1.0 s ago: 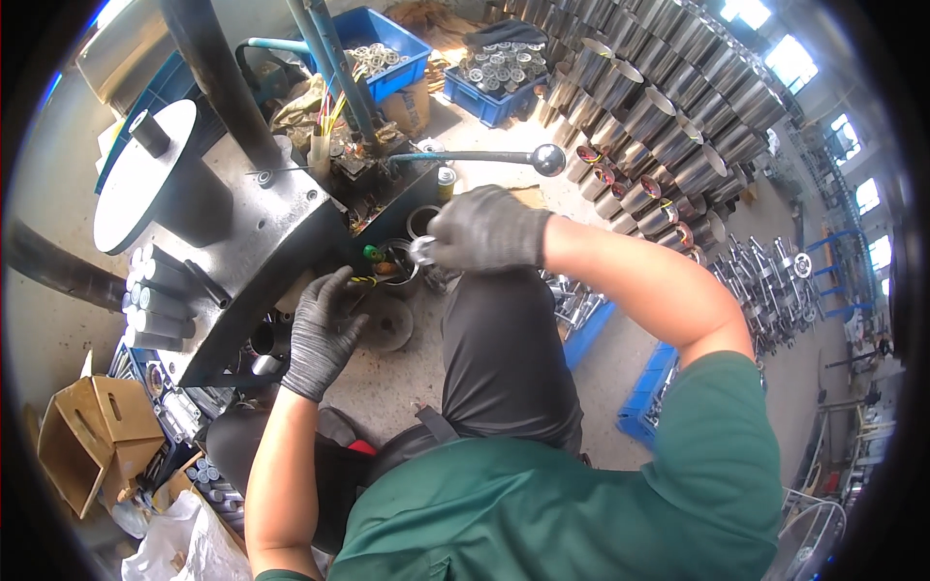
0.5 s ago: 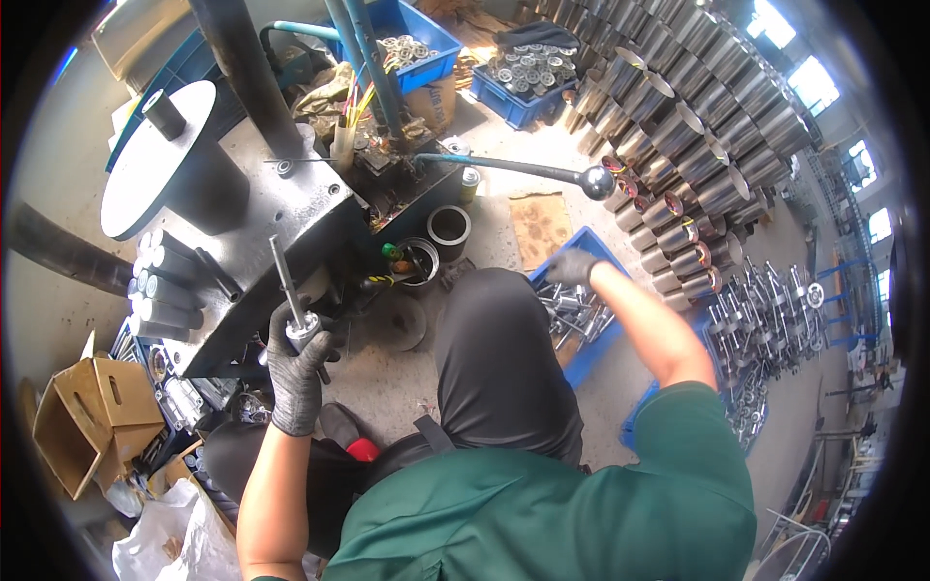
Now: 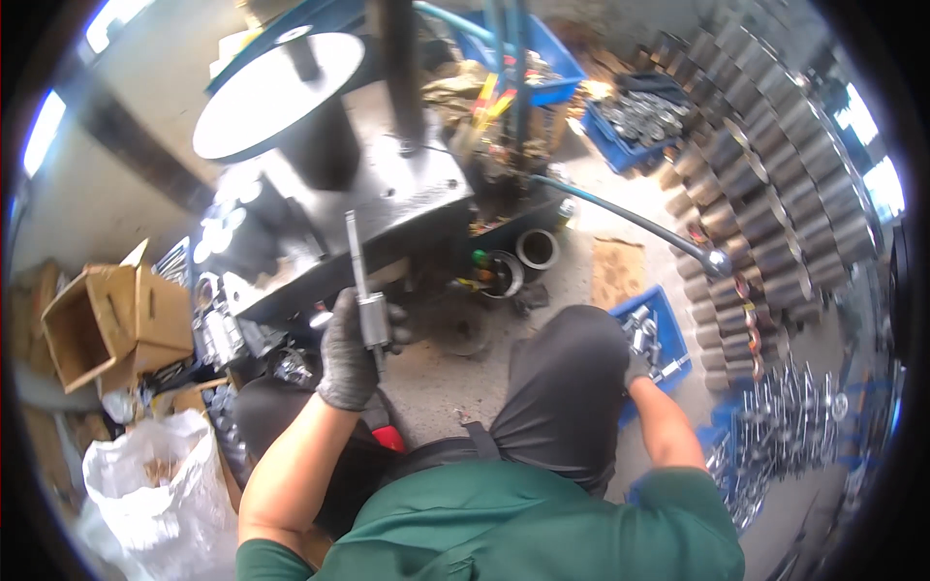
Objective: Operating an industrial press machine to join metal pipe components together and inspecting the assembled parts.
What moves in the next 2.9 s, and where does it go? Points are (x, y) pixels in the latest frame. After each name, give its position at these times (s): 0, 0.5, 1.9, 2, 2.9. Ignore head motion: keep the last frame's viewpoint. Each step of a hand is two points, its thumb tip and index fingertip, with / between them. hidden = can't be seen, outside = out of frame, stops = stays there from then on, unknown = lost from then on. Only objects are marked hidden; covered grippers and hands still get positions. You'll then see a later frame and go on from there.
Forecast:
metal rotor with long shaft: hidden (596, 264) (396, 310) stops
right hand: (614, 368)/(621, 354) (599, 287)/(601, 263) (396, 301)/(381, 271) (395, 302)/(382, 274) (390, 322)/(388, 282)

